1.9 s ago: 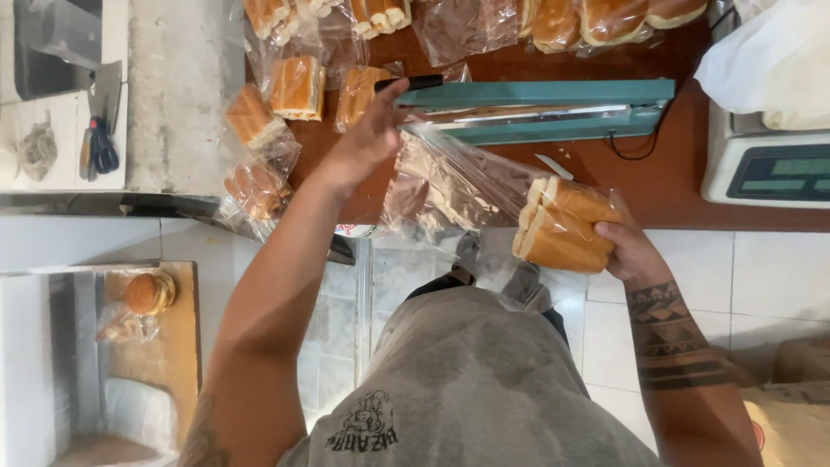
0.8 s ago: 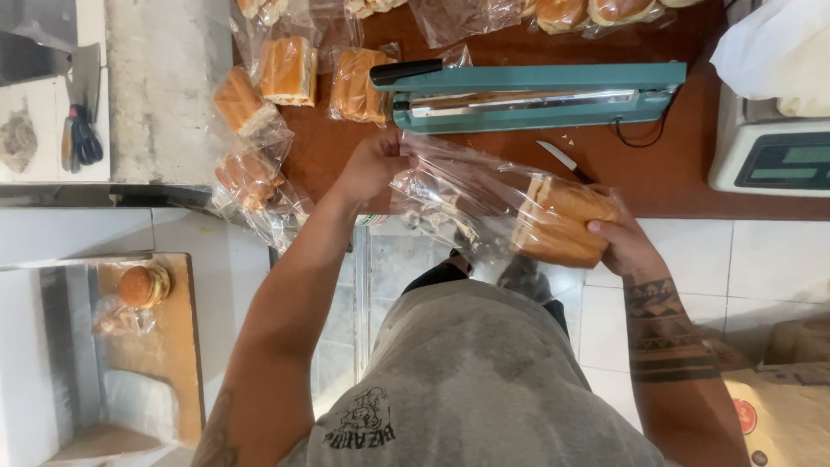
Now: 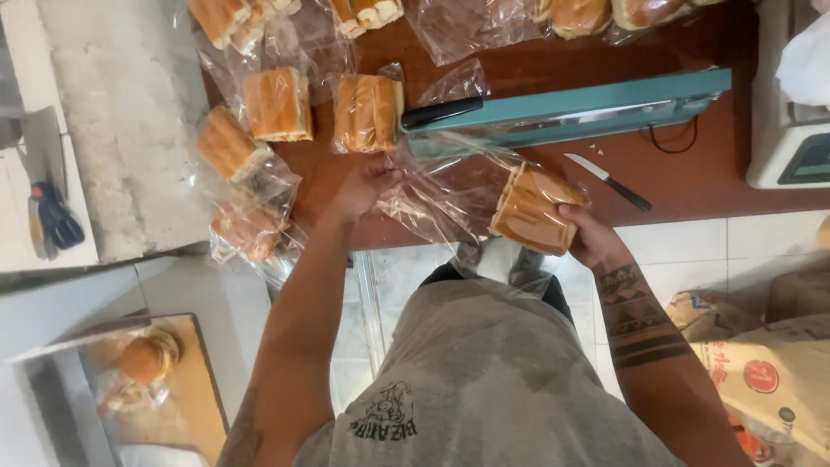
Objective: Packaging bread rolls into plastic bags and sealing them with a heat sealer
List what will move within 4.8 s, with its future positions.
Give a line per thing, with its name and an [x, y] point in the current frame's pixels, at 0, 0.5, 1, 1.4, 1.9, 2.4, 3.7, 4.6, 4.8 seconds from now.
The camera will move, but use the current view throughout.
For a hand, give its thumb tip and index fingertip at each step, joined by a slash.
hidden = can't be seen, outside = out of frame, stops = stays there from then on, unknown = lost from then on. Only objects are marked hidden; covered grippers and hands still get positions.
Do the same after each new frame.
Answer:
bagged golden bread rolls: [538, 209] [556, 203] [584, 179] [595, 162] [590, 147] [590, 143] [583, 148] stops
left hand: [405, 175]/[403, 175] [456, 95]/[458, 80] [541, 33]/[536, 35] [585, 11]/outside outside outside [461, 125]/[443, 110] [463, 123]/[438, 111] [462, 124]/[436, 115]
right hand: [555, 203]/[545, 194] [583, 195]/[566, 183] [611, 186]/[598, 169] [615, 176]/[607, 157] [608, 153]/[625, 160] [607, 150]/[624, 157] [603, 148]/[612, 149] [615, 111]/[603, 117] [600, 122]/[601, 125]

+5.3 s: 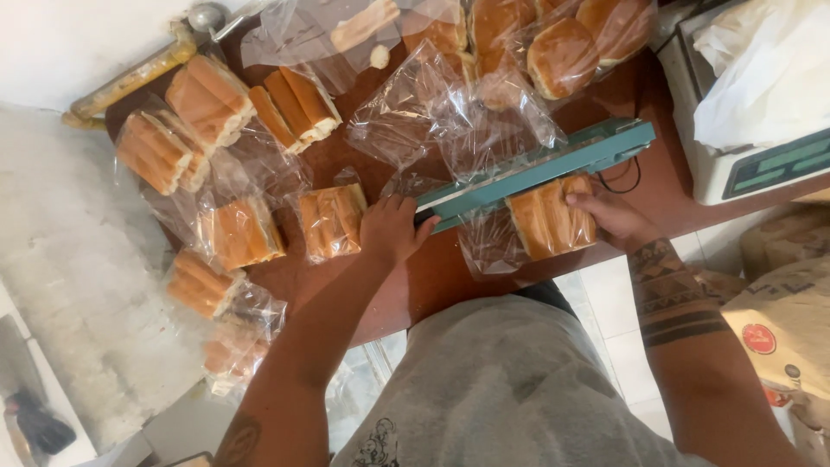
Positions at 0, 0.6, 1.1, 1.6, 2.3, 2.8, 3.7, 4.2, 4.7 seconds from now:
bagged golden bread rolls: [552, 217] [553, 218] [555, 218] [547, 237] [582, 274] [583, 208] [588, 205] [591, 202] [585, 197]
clear plastic offcut: hidden hidden hidden [502, 131] [334, 101] [313, 74] stops
left hand: [435, 220]/[409, 215] [436, 219]/[409, 216] [439, 222]/[414, 210] [461, 169]/[469, 139] [328, 135]/[320, 121] [346, 191]/[370, 178] [557, 151]/[545, 132] [565, 134]/[567, 98] [448, 229]/[429, 213]
right hand: [557, 195]/[556, 184] [557, 196]/[556, 182] [558, 195]/[556, 188] [558, 228]/[562, 210] [602, 266]/[589, 248] [606, 213]/[595, 201] [613, 212]/[601, 205] [606, 201]/[591, 198] [605, 194]/[598, 198]

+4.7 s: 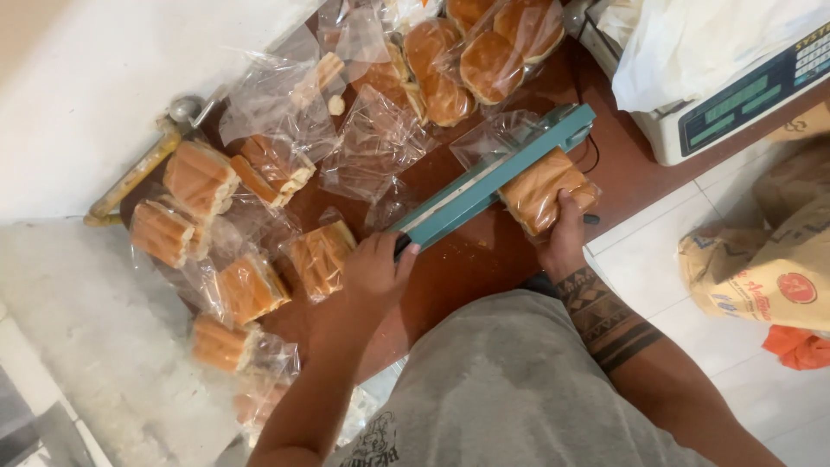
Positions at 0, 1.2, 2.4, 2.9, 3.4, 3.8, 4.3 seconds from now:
bagged golden bread rolls: [547, 191] [553, 188] [541, 197] [540, 196] [537, 233] [588, 197] [366, 214]
teal heat sealer: [488, 180] [486, 188] [488, 183] [490, 185] [486, 204] [448, 239] [448, 239]
left hand: [417, 248]/[399, 237] [414, 247]/[393, 247] [412, 241]/[392, 246] [411, 239]/[391, 245] [411, 244]/[389, 237] [360, 310]/[371, 297] [336, 377]/[349, 338]
right hand: [562, 184]/[562, 188] [578, 181]/[568, 185] [563, 197]/[575, 179] [560, 203]/[565, 185] [546, 255]/[545, 233] [591, 273]/[558, 195] [325, 287]/[320, 226]

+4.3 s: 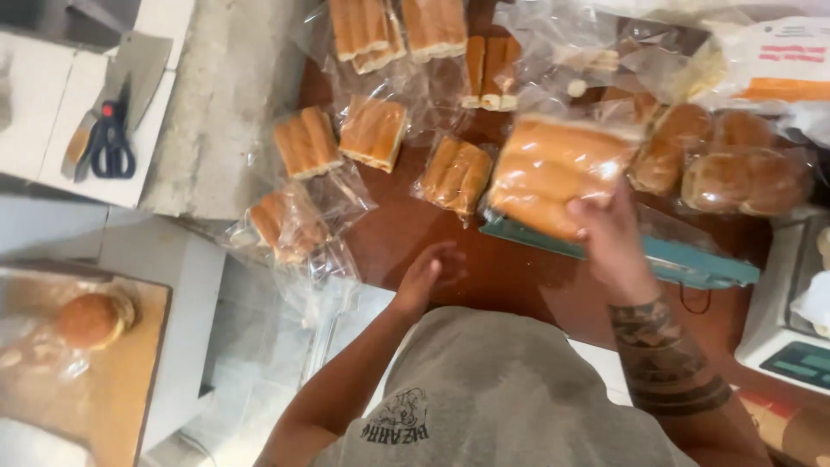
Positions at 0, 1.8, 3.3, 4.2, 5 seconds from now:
bagged golden bread rolls: [560, 175] [484, 164] stops
bagged brown bread rolls: [287, 224] [287, 224] [251, 336] [619, 412] [592, 356]
left hand: [439, 257]/[455, 241] [342, 334]/[329, 338] [239, 314]/[234, 328] [581, 360]/[592, 325] [529, 269]/[519, 225]

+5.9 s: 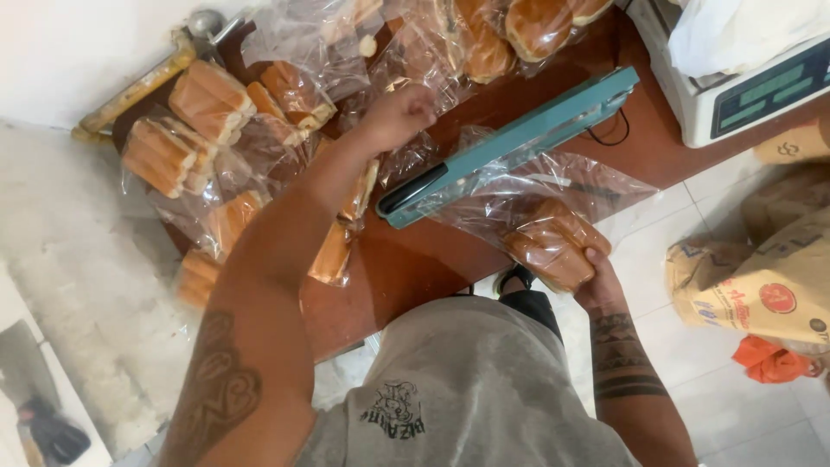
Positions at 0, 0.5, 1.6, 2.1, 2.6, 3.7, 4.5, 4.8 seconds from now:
bagged brown bread rolls: [558, 244] [560, 231] [532, 190] [538, 180] [537, 178] [530, 178] stops
left hand: [431, 123]/[435, 104] [515, 76]/[518, 81] unknown
right hand: [588, 243]/[569, 237] [588, 242]/[571, 223] [560, 186]/[550, 181] [569, 182]/[544, 178] [566, 179]/[546, 168] [561, 177]/[541, 177] stops

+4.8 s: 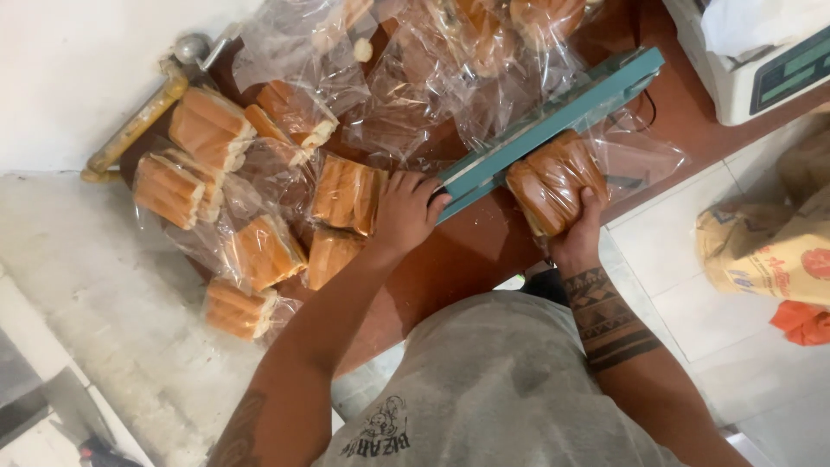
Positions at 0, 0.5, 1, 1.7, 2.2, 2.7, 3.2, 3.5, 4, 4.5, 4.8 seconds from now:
bagged brown bread rolls: [555, 183] [557, 184] [557, 185] [558, 184] [559, 185] [560, 187] [559, 192] [565, 225] [616, 291] [602, 255] [618, 232]
teal heat sealer: [543, 134] [542, 135] [541, 133] [541, 132] [539, 134] [542, 141] [543, 153] stops
clear plastic offcut: hidden hidden hidden hidden hidden hidden [505, 101] [410, 58] [411, 76] stops
left hand: [447, 199]/[438, 187] [446, 197]/[434, 187] [447, 198]/[432, 189] [448, 197]/[433, 189] [448, 198]/[431, 190] [451, 196]/[445, 179] [466, 99]/[472, 99] [372, 55]/[372, 42] [622, 249]/[607, 230] [574, 202]/[576, 224] [515, 190]/[519, 195]
right hand: [591, 179]/[568, 178] [586, 183]/[570, 180] [588, 181]/[574, 178] [583, 183]/[571, 179] [583, 185]/[570, 181] [584, 185]/[570, 181] [585, 194]/[577, 186] [595, 230]/[592, 211] [668, 268]/[621, 218] [657, 250]/[613, 225] [649, 222]/[625, 210]

